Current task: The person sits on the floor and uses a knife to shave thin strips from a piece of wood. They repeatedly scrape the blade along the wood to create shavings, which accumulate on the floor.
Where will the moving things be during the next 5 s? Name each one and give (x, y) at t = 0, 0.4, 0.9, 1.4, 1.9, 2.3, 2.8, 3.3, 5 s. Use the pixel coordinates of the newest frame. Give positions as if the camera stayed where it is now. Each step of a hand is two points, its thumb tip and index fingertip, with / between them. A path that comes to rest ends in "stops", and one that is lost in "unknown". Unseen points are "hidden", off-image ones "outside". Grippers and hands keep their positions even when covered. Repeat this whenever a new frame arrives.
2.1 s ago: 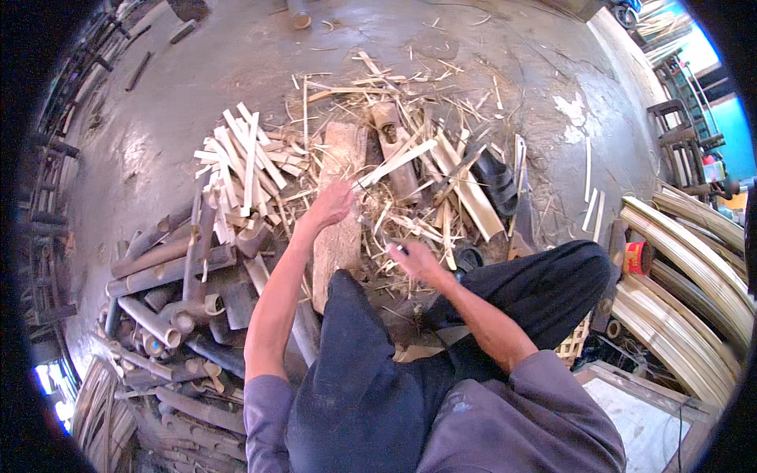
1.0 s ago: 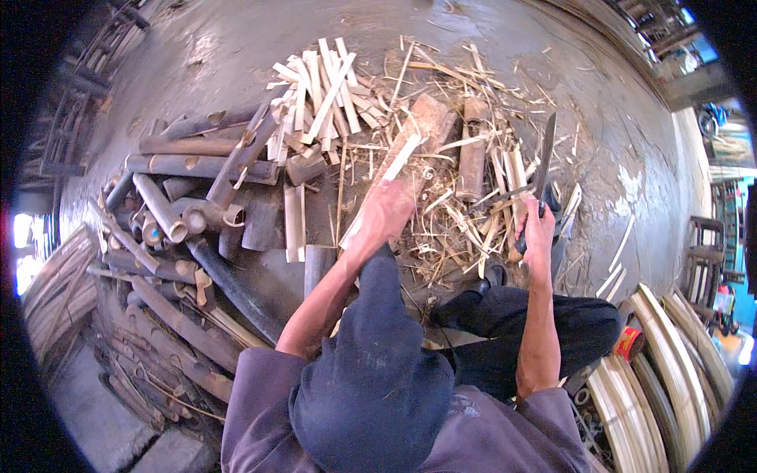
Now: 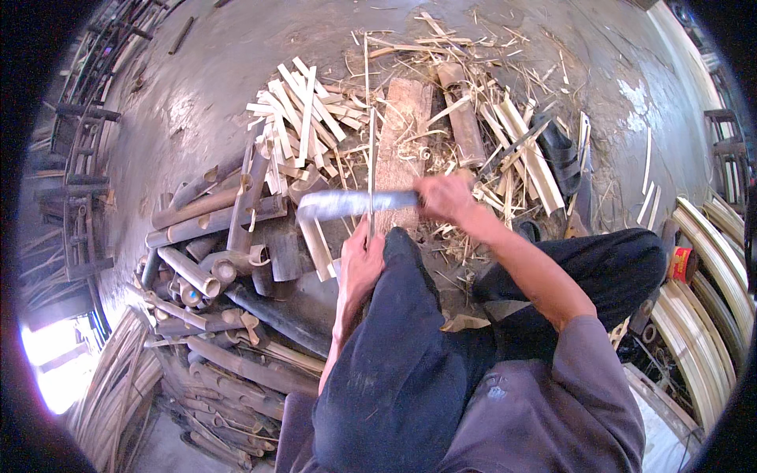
long knife with black handle: (373, 202) (362, 210) (381, 135) (388, 155) (386, 163) (420, 137) (431, 82) (367, 169) (344, 213)
flat bamboo slat: (371, 183) (371, 187) (388, 232) (306, 162) (365, 200) (358, 205) (326, 247) (266, 226) (339, 195)
left hand: (379, 235)/(374, 213) (362, 210)/(368, 195) (372, 237)/(383, 227) (337, 193)/(325, 183) (371, 252)/(371, 238) (355, 245)/(366, 238) (322, 275)/(319, 251) (272, 225)/(279, 208) (271, 216)/(237, 208)
right hand: (426, 199)/(431, 190) (414, 213)/(419, 206) (428, 155)/(430, 142) (429, 189)/(428, 174) (436, 175)/(435, 169) (456, 167)/(457, 161) (452, 120)/(456, 123) (400, 194)/(410, 186) (370, 239)/(377, 232)

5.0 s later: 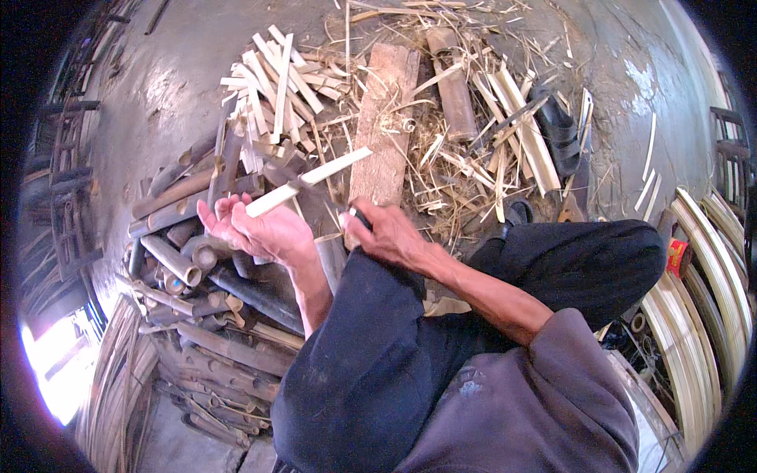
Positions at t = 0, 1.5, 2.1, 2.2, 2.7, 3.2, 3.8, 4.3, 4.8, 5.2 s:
long knife with black handle: (319, 195) (309, 199) (340, 174) (334, 175) (359, 165) (394, 167) (376, 157) (366, 178) (343, 179) (367, 168)
flat bamboo slat: (310, 181) (311, 186) (312, 187) (306, 184) (305, 185) (295, 195) (307, 204) (318, 219) (304, 193) (300, 181)
left hand: (236, 211)/(201, 205) (221, 215)/(222, 208) (219, 222)/(231, 212) (214, 220)/(225, 211) (211, 213)/(221, 204) (221, 228)/(222, 201) (309, 196)/(311, 190) (229, 274)/(255, 222) (227, 226)/(259, 226) (222, 204)/(253, 207)
right hand: (348, 223)/(356, 213) (341, 225)/(350, 213) (369, 200)/(380, 195) (359, 203)/(371, 199) (379, 190)/(391, 186) (399, 201)/(412, 199) (403, 193)/(415, 192) (391, 208)/(404, 204) (370, 207)/(382, 205) (383, 192)/(391, 191)

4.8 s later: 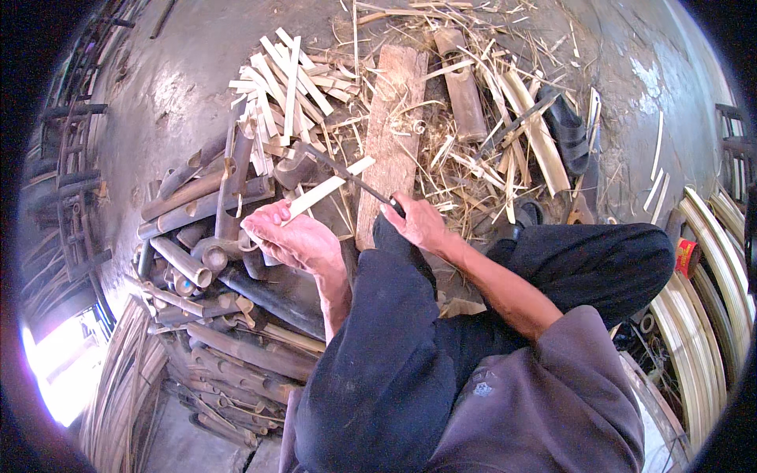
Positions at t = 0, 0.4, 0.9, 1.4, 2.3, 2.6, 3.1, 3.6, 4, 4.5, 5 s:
long knife with black handle: (355, 180) (378, 170) (357, 184) (366, 183) (377, 189) (392, 166) (410, 70) (395, 119) (375, 138) (374, 141) (366, 135)
flat bamboo slat: (317, 194) (313, 182) (316, 184) (308, 191) (310, 188) (318, 220) (298, 153) (338, 159) (383, 175) (390, 173) (388, 170)
left hand: (240, 225)/(272, 226) (235, 204)/(266, 207) (229, 209)/(265, 215) (229, 224)/(262, 226) (237, 208)/(265, 213) (277, 224)/(315, 190) (308, 151)/(304, 141) (354, 161)/(341, 133) (392, 186)/(387, 166) stops
right hand: (382, 208)/(394, 206) (395, 193)/(403, 192) (389, 203)/(397, 201) (386, 204)/(397, 205) (400, 214)/(411, 211) (415, 191)/(424, 196) (428, 134)/(427, 127) (438, 196)/(424, 148) (434, 194)/(424, 235) (428, 194)/(423, 236) (415, 209)/(392, 176)

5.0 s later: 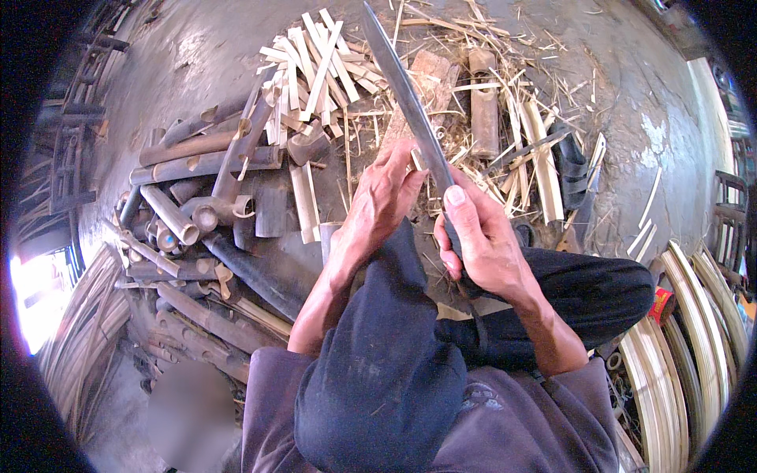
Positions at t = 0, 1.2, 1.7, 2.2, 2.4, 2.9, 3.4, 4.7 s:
long knife with black handle: (419, 118) (375, 149) (407, 186) (377, 175) (382, 173) (338, 212) (398, 180) (428, 114)
flat bamboo slat: (419, 160) (361, 196) (335, 179) (346, 179) (348, 180) (351, 180) (342, 179) (421, 151)
thin bamboo bark sliver: hidden hidden (478, 140) (495, 135) stops
left hand: (419, 177)/(422, 151) (348, 175)/(359, 186) (257, 186)/(279, 199) (277, 195)/(300, 206) (271, 193)/(292, 204) (268, 198)/(290, 207) (260, 202)/(282, 205) (425, 167)/(421, 144)
right hand: (450, 194)/(429, 162) (407, 210)/(410, 171) (423, 203)/(420, 217) (387, 194)/(392, 208) (400, 202)/(400, 206) (373, 236)/(382, 239) (412, 199)/(411, 208) (467, 170)/(446, 212)

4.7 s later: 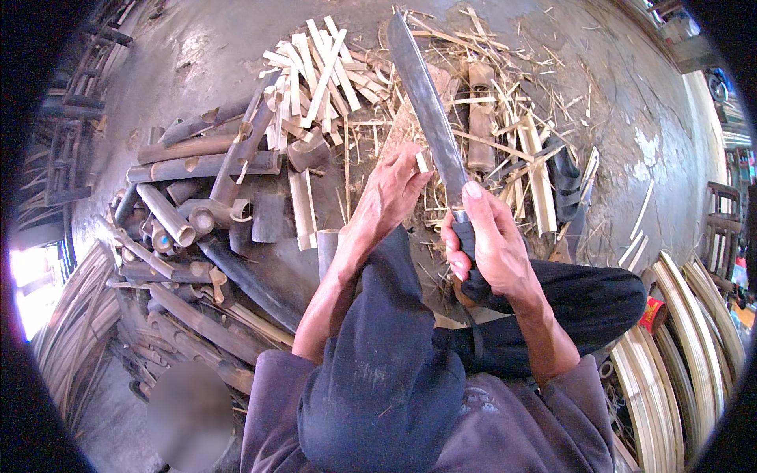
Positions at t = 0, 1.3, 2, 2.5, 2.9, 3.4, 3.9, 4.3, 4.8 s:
long knife with black handle: (435, 128) (437, 135) (408, 114) (425, 111) (407, 120) (455, 131) (476, 124) (488, 132) (461, 157)
flat bamboo slat: (423, 162) (430, 160) (409, 156) (407, 154) (417, 160) (441, 173) (466, 139) (480, 133) (487, 139)
left hand: (427, 178)/(424, 156) (429, 172)/(429, 154) (427, 187)/(401, 133) (361, 211)/(337, 180) (358, 198)/(346, 174) (476, 127)/(475, 112) (505, 117)/(498, 106) (513, 118)/(507, 109) (495, 126)/(490, 118)
right hand: (471, 182)/(448, 222) (461, 199)/(447, 165) (437, 195)/(430, 162) (455, 187)/(440, 152) (456, 189)/(445, 159) (458, 182)/(457, 165) (474, 159)/(471, 156) (485, 156)/(487, 152) (461, 192)/(455, 192)

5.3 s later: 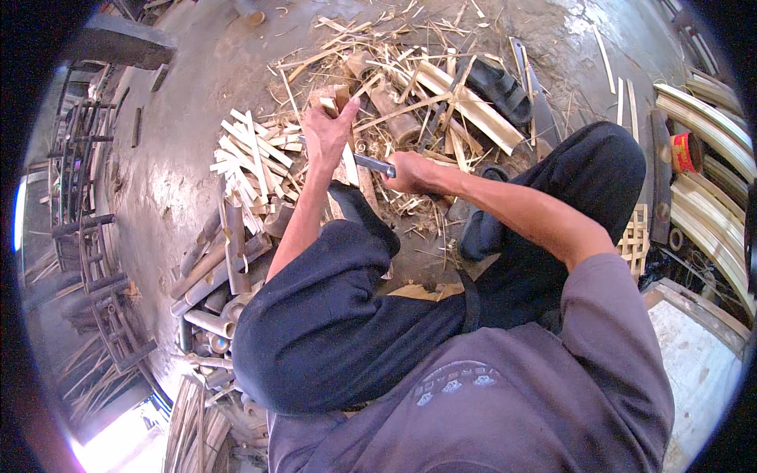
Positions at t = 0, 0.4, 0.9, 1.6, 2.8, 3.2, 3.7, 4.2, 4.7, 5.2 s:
long knife with black handle: (364, 162) (364, 180) (371, 197) (334, 158) (361, 213) (371, 208) (374, 178) (366, 202) (321, 232) (330, 227)
flat bamboo slat: (342, 132) (329, 138) (325, 162) (245, 213) (289, 237) (288, 231) (306, 226) (297, 251) (294, 231) (289, 237)
narrow pale bamboo strip: (350, 166) (337, 171) (343, 200) (286, 203) stops
left hand: (359, 100)/(345, 114) (332, 106)/(326, 108) (311, 131)/(308, 134) (200, 244)/(211, 231) (255, 261)/(274, 249) (251, 250)/(268, 240) (304, 214)/(317, 205) (253, 303)/(277, 256) (262, 254)/(276, 240) (259, 256)/(275, 242)
right hand: (385, 178)/(389, 176) (396, 197)/(395, 187) (414, 195)/(415, 187) (380, 189)/(368, 164) (378, 235)/(391, 232) (396, 224)/(409, 222) (397, 203)/(412, 202) (393, 220)/(407, 215) (364, 241)/(377, 235) (370, 230)/(383, 223)

